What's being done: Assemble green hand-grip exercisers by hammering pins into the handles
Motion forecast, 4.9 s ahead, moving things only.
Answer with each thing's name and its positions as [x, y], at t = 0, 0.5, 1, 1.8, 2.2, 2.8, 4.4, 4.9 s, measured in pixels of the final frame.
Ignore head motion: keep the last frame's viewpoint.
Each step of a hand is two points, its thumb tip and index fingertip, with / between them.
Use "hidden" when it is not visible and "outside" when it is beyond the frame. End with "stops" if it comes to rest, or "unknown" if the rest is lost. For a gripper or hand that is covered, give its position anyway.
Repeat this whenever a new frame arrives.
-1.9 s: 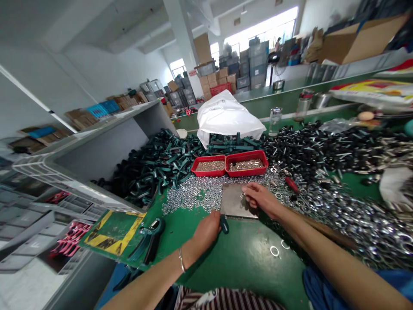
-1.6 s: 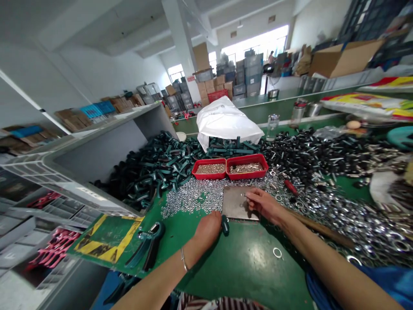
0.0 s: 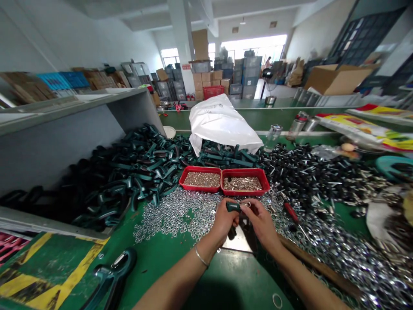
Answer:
green grip handle with adjuster barrel: [233, 208] [236, 226] [232, 212] [226, 202] [235, 209] [239, 221] hidden [229, 220]
small steel spring: hidden [237, 233] [226, 196] [225, 194] [228, 202] [239, 212] [236, 218] [236, 218]
left hand: [239, 213]/[235, 204] [237, 211]/[235, 218] [235, 195]/[236, 200] [228, 192]/[231, 193] [233, 199]/[237, 200] [238, 219]/[237, 217] unknown
right hand: [245, 205]/[244, 203] [258, 217]/[258, 219] [279, 227]/[276, 225] [235, 197]/[233, 196] [238, 208]/[237, 207] [262, 258]/[255, 242] unknown

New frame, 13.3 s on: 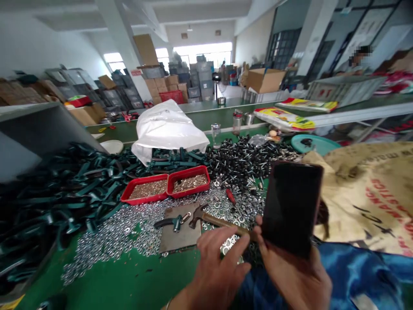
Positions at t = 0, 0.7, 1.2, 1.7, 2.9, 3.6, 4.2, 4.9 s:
green grip handle with adjuster barrel: [170, 222] [170, 222] [170, 222] [170, 222] [165, 235] [169, 230] [168, 228] [173, 231]
small steel spring: [186, 217] [186, 217] [186, 217] [186, 217] [155, 219] [162, 216] [163, 214] [166, 218]
black-knobbed adjusting screw: hidden hidden hidden hidden [194, 207] [169, 226] hidden hidden
right hand: [315, 245]/[281, 221] [308, 234]/[279, 219] unknown

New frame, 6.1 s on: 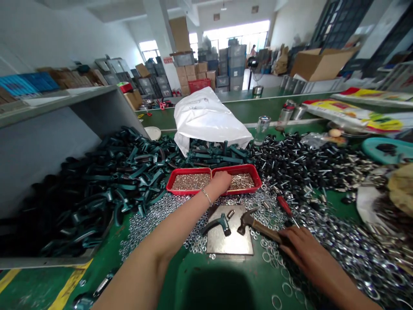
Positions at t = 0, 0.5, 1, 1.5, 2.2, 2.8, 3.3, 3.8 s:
green grip handle with adjuster barrel: [217, 223] [217, 223] [217, 223] [217, 223] [224, 224] [222, 222] [241, 236] [249, 247]
wooden-handled claw hammer: [279, 238] [276, 226] [288, 241] [285, 242] [276, 236] [264, 231] stops
left hand: [227, 180]/[229, 182] [224, 180]/[226, 182] [224, 179]/[225, 179] [225, 180]/[227, 178] [226, 215]/[224, 216] [230, 235]/[217, 202] [218, 189]/[219, 180] [203, 161]/[207, 160]
right hand: [283, 244]/[278, 237] [277, 231]/[276, 228] [283, 240]/[284, 236] [275, 234]/[278, 233] [267, 235]/[271, 243] [258, 226]/[257, 227] [249, 221]/[242, 220] [249, 220]/[242, 226]

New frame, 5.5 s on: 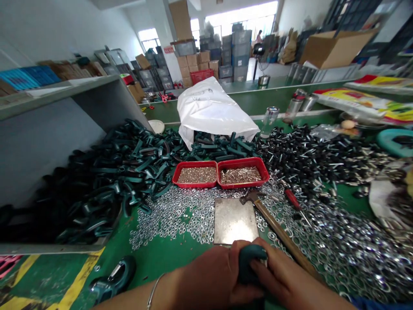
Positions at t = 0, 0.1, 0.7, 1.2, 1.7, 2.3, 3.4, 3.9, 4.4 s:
green grip handle with adjuster barrel: [252, 257] [252, 248] [231, 217] [231, 217] [231, 217] [239, 220] [237, 222] [242, 228] [241, 229]
wooden-handled claw hammer: [277, 229] [277, 229] [277, 229] [277, 229] [277, 229] [275, 235] [276, 234] [320, 256] [315, 255]
green curved grip handle: [248, 274] [250, 270] [232, 232] [232, 232] [232, 232] [231, 234] [229, 219] [231, 236] [227, 233]
left hand: [259, 291]/[253, 247] [258, 274]/[250, 237] [226, 175]/[226, 175] [229, 174]/[228, 175] [225, 174]/[227, 173] [232, 210]/[231, 214] [236, 230]/[223, 202] [230, 221]/[225, 204] [233, 231]/[230, 217]
right hand: [251, 260]/[238, 254] [250, 247]/[241, 243] [242, 177]/[243, 176] [249, 168]/[244, 167] [244, 200]/[245, 204] [250, 205]/[254, 201] [254, 222]/[256, 223] [293, 219]/[292, 226] [290, 196]/[297, 196]

